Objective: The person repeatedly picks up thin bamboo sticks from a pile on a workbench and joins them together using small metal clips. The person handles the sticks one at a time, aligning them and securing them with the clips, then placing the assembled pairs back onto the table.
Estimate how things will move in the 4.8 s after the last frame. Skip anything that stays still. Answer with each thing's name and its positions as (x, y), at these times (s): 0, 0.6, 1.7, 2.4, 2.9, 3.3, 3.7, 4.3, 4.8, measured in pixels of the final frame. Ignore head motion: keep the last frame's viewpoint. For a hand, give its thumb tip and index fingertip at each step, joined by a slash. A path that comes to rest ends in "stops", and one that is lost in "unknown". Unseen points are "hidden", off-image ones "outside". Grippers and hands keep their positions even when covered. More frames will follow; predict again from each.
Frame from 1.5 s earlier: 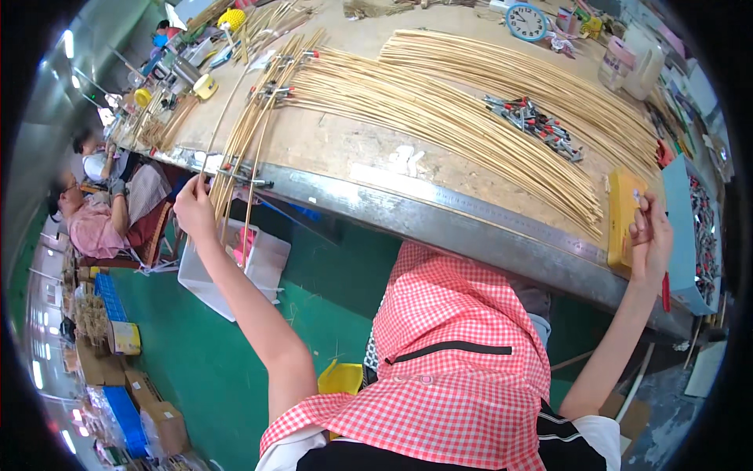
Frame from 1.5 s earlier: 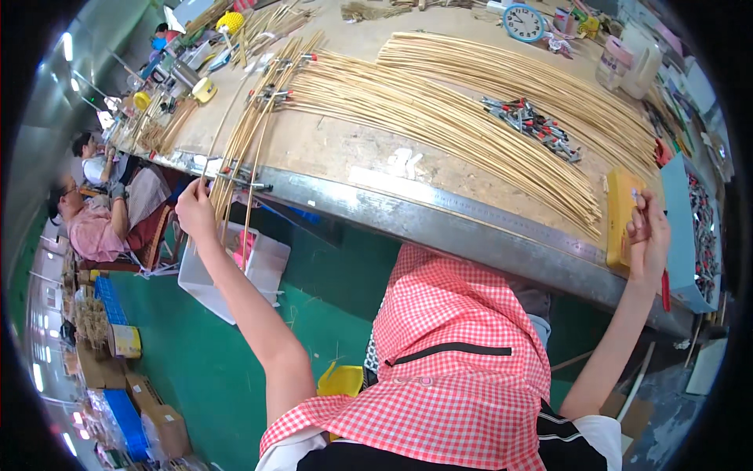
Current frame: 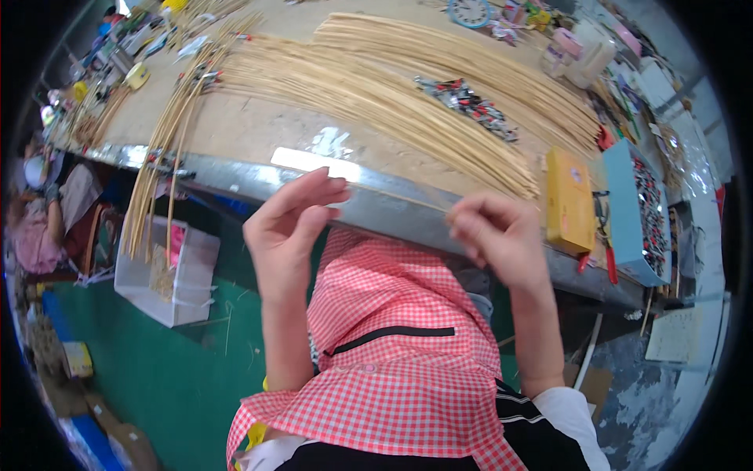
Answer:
pair of long bamboo sticks: hidden (307, 196) (308, 208) (314, 205) (324, 200) (320, 205) (374, 210) (473, 143) (469, 136)
short thin bamboo stick: (412, 200) (382, 195) (425, 204) stops
left hand: (324, 203)/(323, 174) (313, 192)/(322, 192) (296, 192)/(301, 193) (310, 192)/(316, 194) (321, 196)/(329, 193) (320, 199)/(324, 197) (348, 207)/(346, 183) (446, 175)/(447, 156) (429, 193)/(433, 182)
right hand: (457, 219)/(451, 219) (436, 239)/(433, 235) (471, 166)/(470, 164) (490, 191)/(492, 188) (423, 251)/(423, 245) (407, 267)/(410, 257) (412, 247)/(413, 236) (483, 132)/(474, 117) (453, 163)/(452, 159)

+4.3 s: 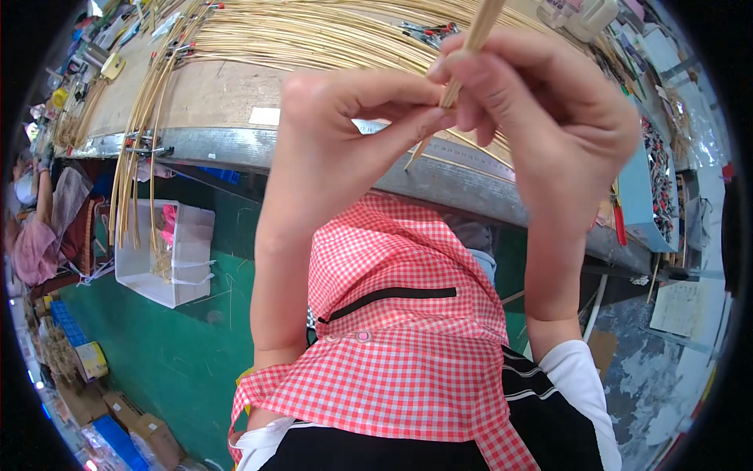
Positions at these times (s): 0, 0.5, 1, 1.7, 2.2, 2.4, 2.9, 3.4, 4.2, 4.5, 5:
pair of long bamboo sticks: (461, 73) (459, 72) (365, 42) (398, 41) (480, 61) (485, 62) (491, 65) (493, 65) (426, 163) (409, 173) (435, 183)
metal clip with red tip: hidden hidden hidden (471, 71) (440, 129) (439, 131) (433, 132) (433, 141) hidden hidden hidden
left hand: (432, 115)/(432, 93) (417, 140)/(421, 127) (318, 142)/(325, 137) (347, 151)/(359, 154) (381, 166)/(389, 161) (382, 167)/(389, 164) (385, 167)/(390, 162) (382, 172)/(390, 171) (375, 197)/(375, 179) (374, 194)/(373, 181) (399, 201)/(401, 197)
right hand: (471, 54)/(458, 37) (441, 102)/(440, 97) (430, 65)/(425, 62) (477, 80)/(469, 67) (449, 134)/(432, 122) (452, 135)/(437, 124) (445, 135)/(431, 125) (457, 124)/(446, 108) (363, 209)/(353, 196) (454, 160)/(448, 144) (437, 180)/(434, 170)

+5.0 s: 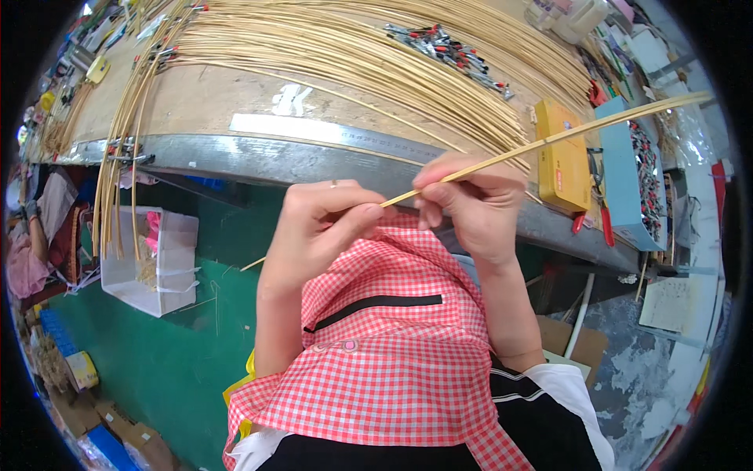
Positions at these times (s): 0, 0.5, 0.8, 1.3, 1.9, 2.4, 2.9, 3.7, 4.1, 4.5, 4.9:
pair of long bamboo sticks: (418, 192) (370, 133) (370, 144) (381, 157) (388, 193) (373, 193) (368, 207) (343, 173) (357, 174) (362, 175) (367, 176)
metal clip with red tip: hidden (497, 86) (496, 92) (383, 179) (392, 212) hidden hidden hidden hidden hidden hidden
metal clip with black tip: hidden hidden hidden (497, 93) (497, 93) (497, 93) (497, 93) (502, 89) (507, 96) (509, 103) (485, 123)
left hand: (381, 211)/(383, 207) (330, 178)/(337, 179) (338, 177)/(345, 175) (355, 181)/(360, 177) (347, 181)/(364, 184) (370, 200)/(370, 189) (371, 214)/(369, 202) (339, 173)/(347, 185) (351, 178)/(354, 180) (355, 180)/(358, 181) (358, 181)/(361, 183)
right hand: (420, 189)/(417, 179) (501, 82)/(501, 78) (499, 89)/(492, 77) (398, 196)/(388, 183) (452, 158)/(435, 153) (367, 215)/(366, 208) (430, 179)/(425, 172) (511, 89)/(504, 79) (512, 96)/(507, 89) (508, 101)/(512, 100) (518, 95)/(526, 98)

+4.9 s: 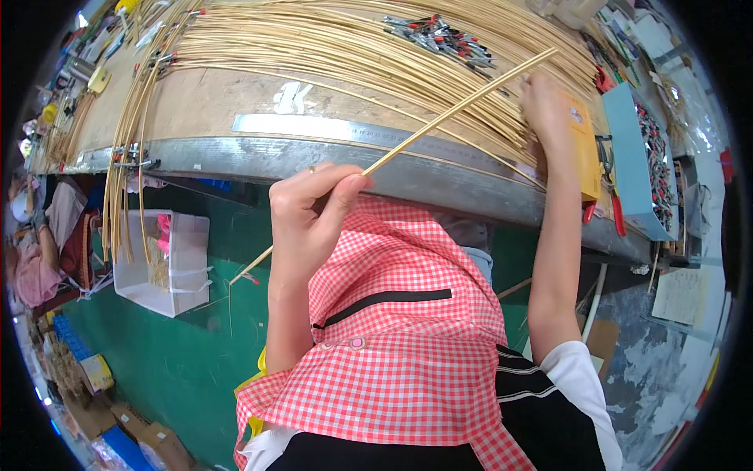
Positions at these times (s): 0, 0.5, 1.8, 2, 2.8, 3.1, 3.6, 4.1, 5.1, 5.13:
pair of long bamboo sticks: (369, 171) (378, 179) (381, 236) (381, 239) (390, 247) (426, 196) (441, 133) (509, 140) (538, 145) (535, 142)
metal clip with red tip: (249, 278) (232, 278) (241, 267) (250, 272) (258, 278) (257, 236) (259, 179) (238, 194) (269, 197) (264, 200)
metal clip with red tip: hidden hidden hidden hidden hidden (382, 224) (500, 156) (431, 169) (403, 164) (399, 164)
metal clip with black tip: (491, 112) (426, 170) (426, 199) (435, 211) (452, 220) (576, 185) (605, 177) (635, 169) (597, 160) (593, 156)
left hand: (360, 176)/(364, 178) (373, 183)/(373, 177) (408, 231)/(415, 219) (412, 232)/(422, 222) (425, 240)/(436, 237) (336, 180)/(343, 158) (252, 174)/(250, 160) (230, 190)/(232, 188) (243, 191)/(246, 185) (244, 191)/(247, 185)
right hand: (523, 83)/(531, 87) (427, 181)/(413, 147) (445, 219)/(435, 200) (437, 213)/(425, 179) (458, 258)/(444, 205) (596, 163)/(573, 159) (659, 165)/(654, 153) (662, 167)/(651, 151) (677, 182)/(670, 163) (679, 184)/(672, 164)

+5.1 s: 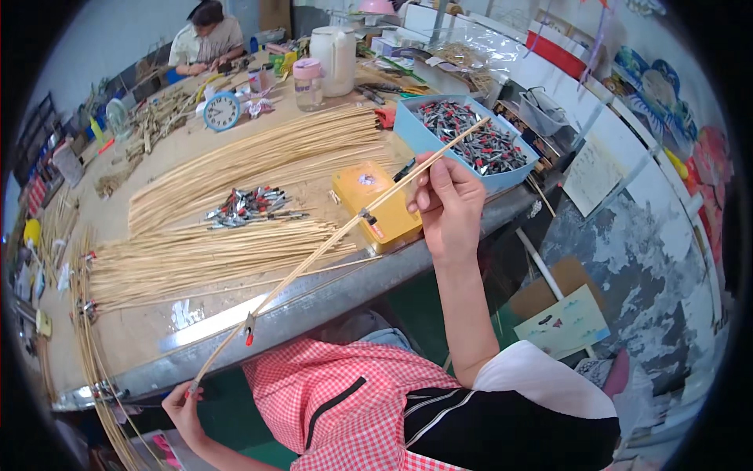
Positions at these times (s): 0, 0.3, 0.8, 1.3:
pair of long bamboo sticks: (324, 247) (325, 249) (318, 239) (288, 256)
metal clip with red tip: (193, 387) (197, 390) (196, 389) (177, 402)
metal clip with red tip: (249, 329) (248, 329) (286, 298) (262, 308)
metal clip with black tip: (368, 217) (368, 213) (433, 168) (381, 193)
left hand: (195, 388)/(194, 383) (194, 387)/(194, 387) (190, 382)/(189, 381) (171, 399)/(167, 395)
right hand: (439, 163)/(421, 158) (458, 159)/(436, 152) (461, 171)/(375, 176) (395, 192)/(376, 195)

